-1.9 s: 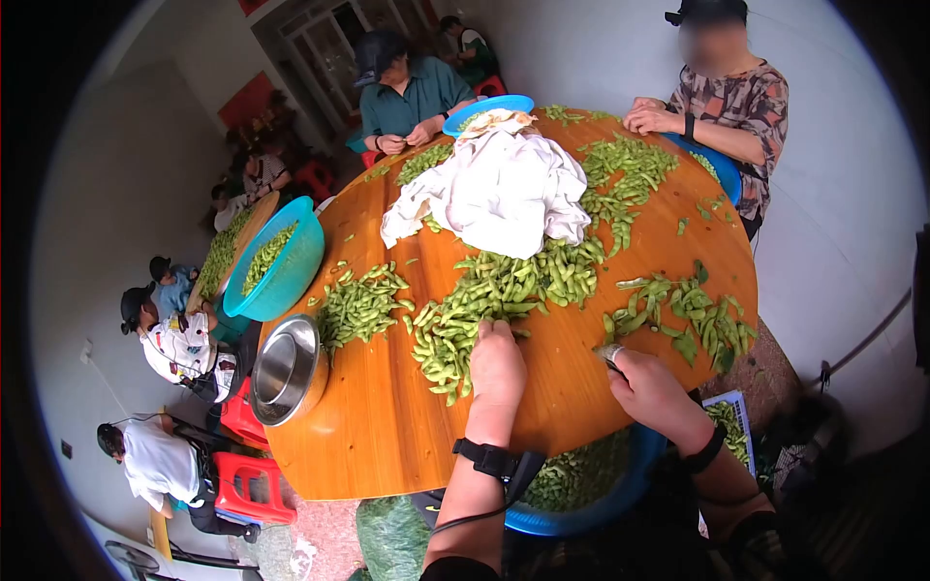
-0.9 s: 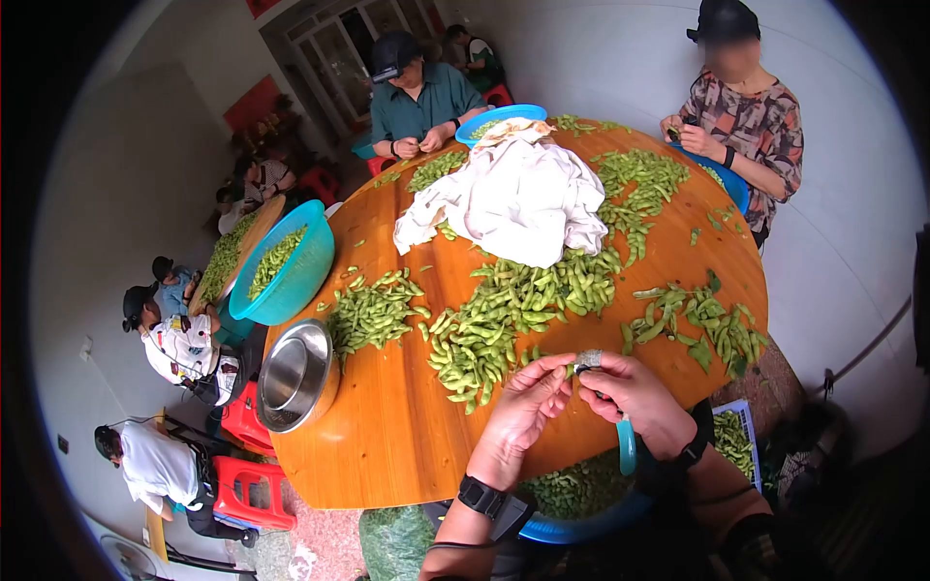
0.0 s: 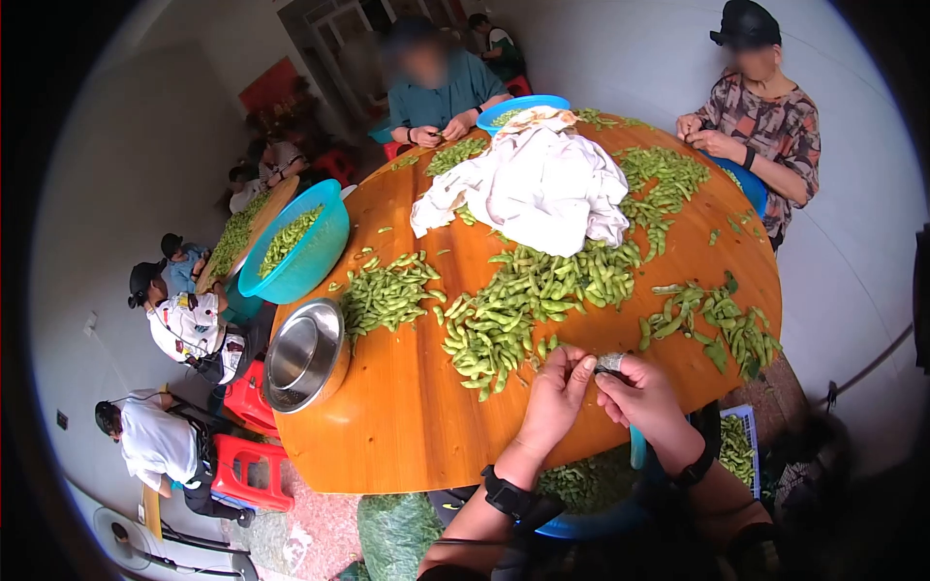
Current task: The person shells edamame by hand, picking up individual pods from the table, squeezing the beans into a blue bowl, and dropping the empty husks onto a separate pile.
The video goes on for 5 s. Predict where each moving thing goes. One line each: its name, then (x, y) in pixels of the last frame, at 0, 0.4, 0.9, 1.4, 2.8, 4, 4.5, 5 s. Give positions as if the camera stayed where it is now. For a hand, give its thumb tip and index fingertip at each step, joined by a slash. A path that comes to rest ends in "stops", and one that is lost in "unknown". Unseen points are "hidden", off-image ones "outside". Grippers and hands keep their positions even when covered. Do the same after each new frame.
small knife with teal handle: (628, 407) (623, 402) (692, 356) (656, 412) (643, 423) (636, 404) stops
green edamame pod: (593, 365) (587, 385) hidden hidden hidden hidden hidden hidden
green edamame pod: hidden hidden hidden (650, 369) (623, 391) (606, 391) stops
left hand: (587, 360)/(586, 365) (588, 394)/(588, 376) (580, 390)/(569, 384) (593, 380)/(595, 371) (595, 383)/(602, 367) (586, 392)/(598, 376) (583, 396)/(597, 375) (579, 398)/(595, 376)
right hand: (601, 377)/(596, 381) (606, 399)/(596, 393) (683, 350)/(681, 357) (624, 381)/(623, 394) (615, 392)/(608, 394) (612, 397)/(603, 388) stops

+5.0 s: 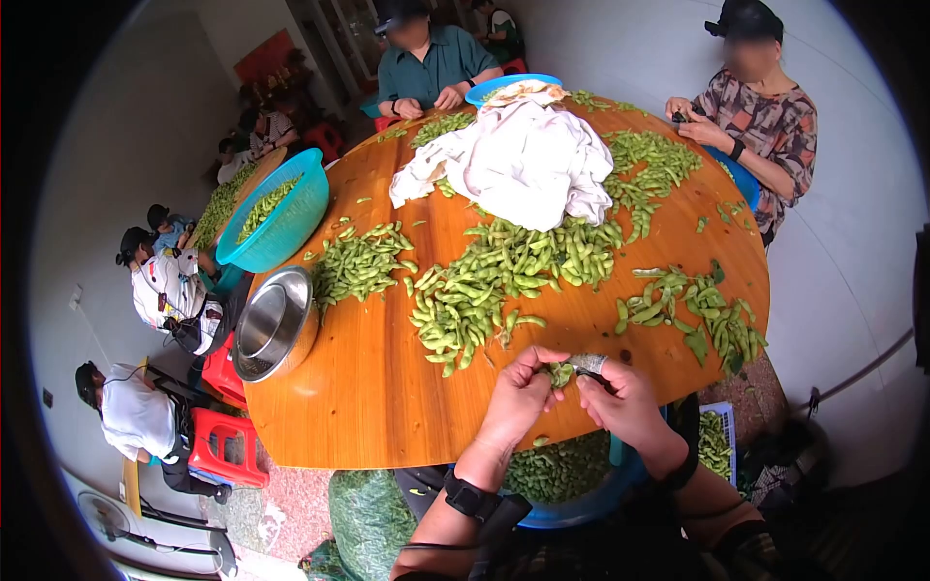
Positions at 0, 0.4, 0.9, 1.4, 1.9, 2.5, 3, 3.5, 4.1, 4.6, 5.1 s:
small knife with teal handle: (609, 391) (617, 389) (617, 381) (679, 355) (633, 386) (622, 408) (623, 420) (609, 412) (602, 412) (605, 419) (650, 378)
green edamame pod: (561, 373) (553, 370) (589, 387) (651, 350) (651, 350) (651, 350) (651, 350) (651, 350) (651, 350) (651, 350) hidden
green edamame pod: hidden hidden hidden hidden (571, 341) (572, 370) (566, 374) (556, 369) (554, 373) (561, 361) (626, 318)
left hand: (548, 379)/(565, 357) (545, 372)/(558, 355) (553, 398)/(562, 373) (536, 443)/(541, 429) (563, 353)/(563, 339) (570, 383)/(571, 354) (562, 382)/(569, 361) (550, 368)/(564, 353) (543, 380)/(560, 355) (555, 379)/(564, 359) (573, 427)/(583, 407)
right hand: (581, 383)/(572, 375) (590, 375)/(581, 368) (590, 374)/(604, 372) (662, 340)/(662, 335) (606, 364)/(605, 373) (590, 389)/(586, 395) (584, 387)/(575, 385) (571, 385)/(562, 381) (572, 386)/(563, 385) (578, 374)/(569, 372) (644, 319)/(639, 316)

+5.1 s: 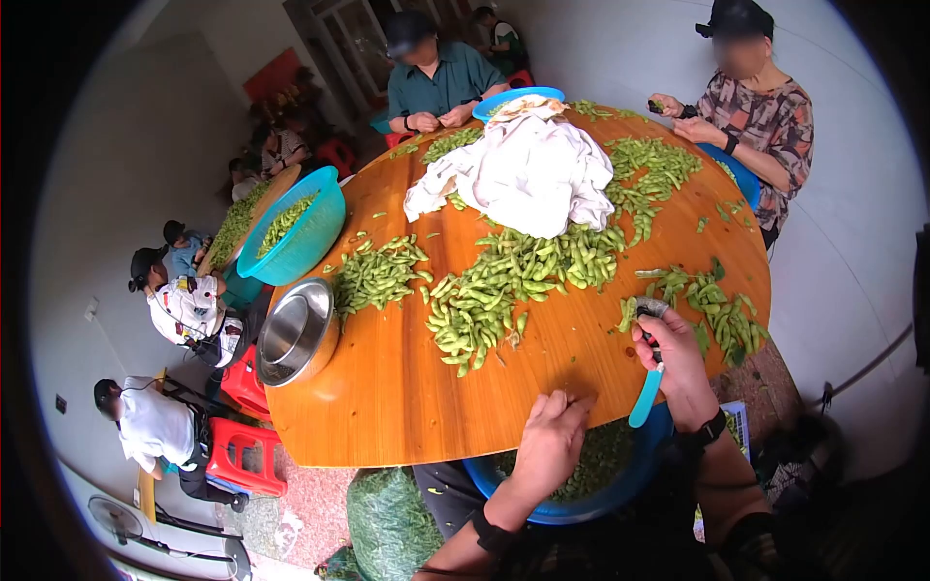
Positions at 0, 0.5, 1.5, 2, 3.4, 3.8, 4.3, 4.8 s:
small knife with teal handle: (652, 372) (661, 365) (579, 364) (594, 377) (658, 348) (699, 350) (710, 354) (691, 347)
green edamame pod: hidden hidden (558, 346) (567, 357) (599, 336) hidden hidden hidden
left hand: (580, 419)/(589, 400) (527, 318)/(515, 311) (546, 343)/(559, 336) (561, 349)/(567, 339) (532, 348)/(530, 344) (613, 341)/(608, 321) (634, 268)/(635, 244) (573, 336)/(582, 315)
right hand: (645, 315)/(640, 313) (644, 317)/(636, 319) (571, 365)/(566, 351) (572, 371)/(566, 358) (651, 348)/(658, 347) (691, 347)/(695, 346) (703, 355)/(708, 353) (686, 343)/(690, 342)

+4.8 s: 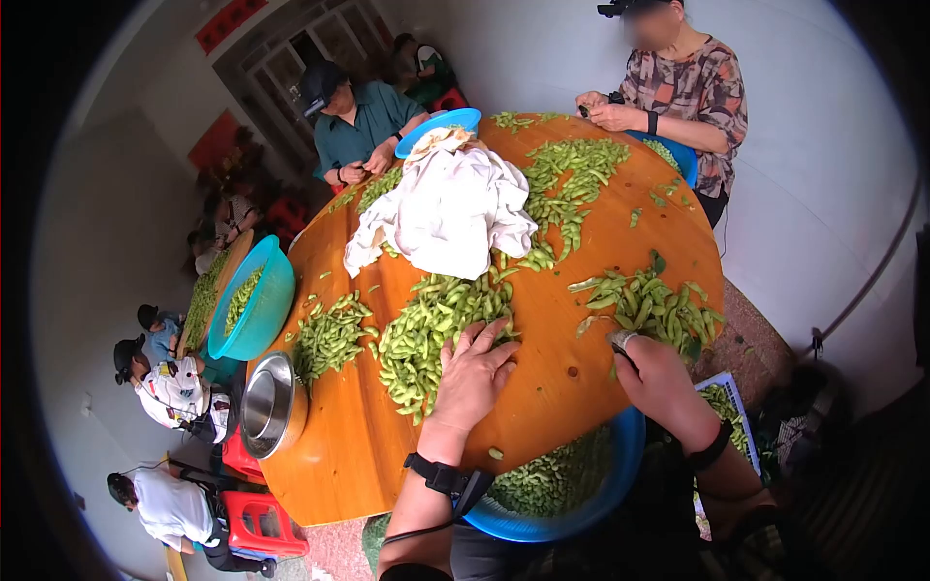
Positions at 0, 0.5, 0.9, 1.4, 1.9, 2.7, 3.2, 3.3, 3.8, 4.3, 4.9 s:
small knife with teal handle: (628, 360) (596, 397) (581, 404) (568, 427) (559, 436) (565, 444) (543, 436) (544, 434) (567, 422) (546, 427) (532, 451)
green edamame pod: hidden hidden hidden (506, 380) (509, 412) (496, 413) (500, 418) (499, 420) (520, 388) (499, 408) (497, 435)
left hand: (510, 368)/(515, 346) (497, 469)/(500, 457) (496, 363)/(490, 354) (504, 398)/(498, 383) (518, 429)/(508, 406) (485, 417)/(493, 393) (495, 412)/(508, 403) (491, 411)/(503, 402) (449, 403)/(466, 388) (496, 431)/(501, 395) (486, 417)/(504, 398)
right hand: (621, 357)/(627, 355) (589, 397)/(588, 388) (578, 403)/(577, 394) (535, 407)/(538, 409) (528, 431)/(529, 439) (518, 412)/(515, 419) (510, 423)/(503, 419) (508, 420)/(502, 420) (534, 392)/(529, 392) (502, 422)/(522, 423) (493, 420)/(489, 421)

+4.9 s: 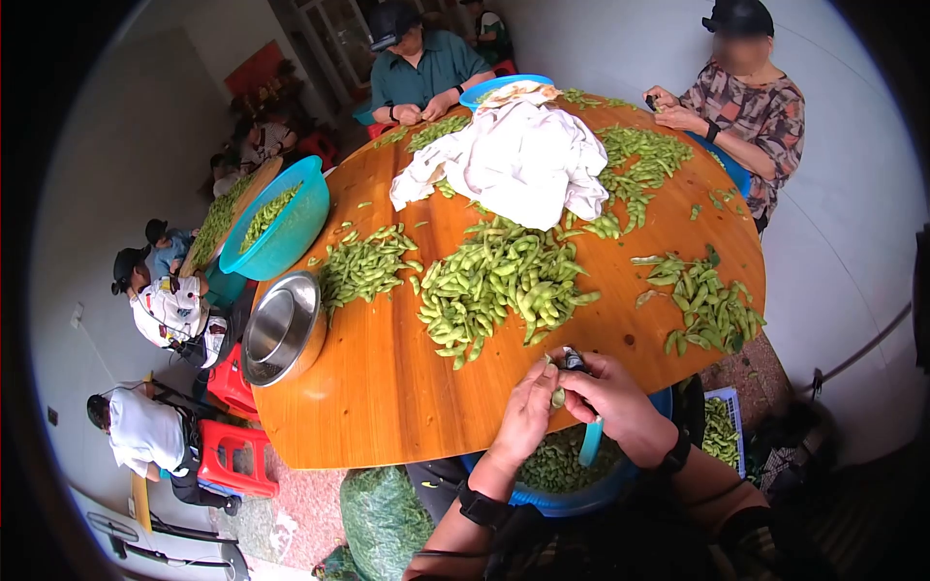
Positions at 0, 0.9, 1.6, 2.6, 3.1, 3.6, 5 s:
small knife with teal handle: (593, 410) (668, 349) (677, 350) (632, 411) (634, 407) (624, 401) (629, 408)
green edamame pod: (557, 389) (633, 330) hidden hidden hidden hidden hidden
left hand: (549, 368)/(564, 353) (565, 457)/(572, 446) (540, 305)/(540, 287) (577, 388)/(575, 361) (564, 370)/(579, 354) (566, 390)/(582, 367) (576, 387)/(573, 359)
right hand: (559, 371)/(553, 372) (640, 324)/(645, 336) (654, 323)/(649, 331) (596, 387)/(592, 395) (596, 380)/(582, 379) (597, 390)/(588, 387) (598, 389)/(602, 405)

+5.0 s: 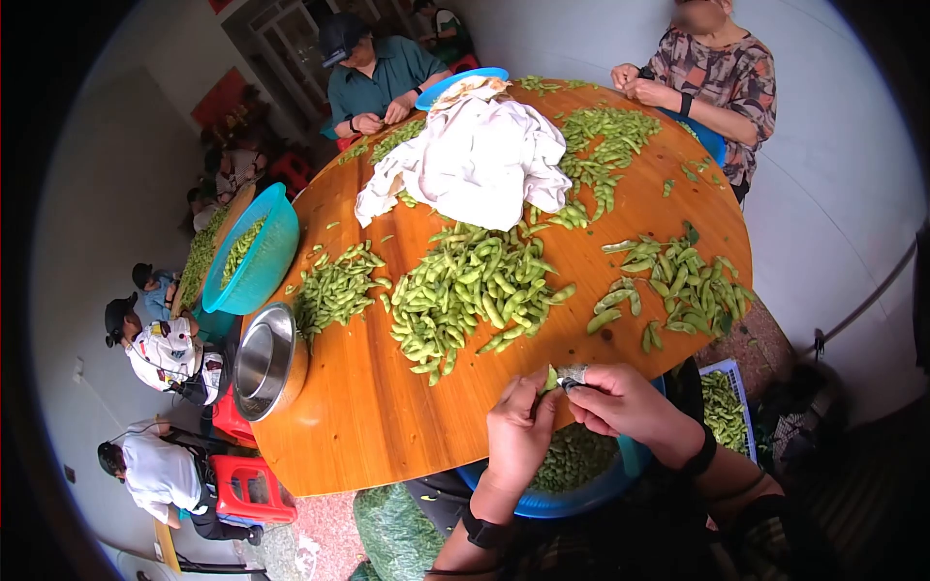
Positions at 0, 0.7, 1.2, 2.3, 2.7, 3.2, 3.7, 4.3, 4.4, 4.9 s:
small knife with teal handle: (607, 413) (616, 418) (596, 413) (649, 367) (652, 348) (624, 380) (612, 412) (619, 419) (621, 416) (591, 384)
green edamame pod: (551, 381) (547, 376) (532, 379) (603, 323) hidden hidden hidden hidden hidden hidden
green edamame pod: hidden hidden hidden hidden hidden (520, 340) (550, 380) (556, 386) (557, 389) (547, 372)
left hand: (552, 393)/(544, 366) (542, 393)/(545, 371) (537, 376)/(546, 360) (557, 457)/(571, 445) (509, 345)/(501, 341) (513, 354)/(514, 348) (548, 393)/(548, 359) (553, 398)/(557, 367) (546, 391)/(562, 369) (541, 387)/(537, 380)
right hand: (572, 395)/(578, 412) (568, 387)/(570, 394) (550, 388)/(543, 392) (622, 336)/(619, 345) (634, 331)/(635, 338) (590, 362)/(586, 370) (574, 397)/(585, 412) (575, 391)/(576, 404) (576, 387)/(577, 400) (578, 389)/(567, 365)

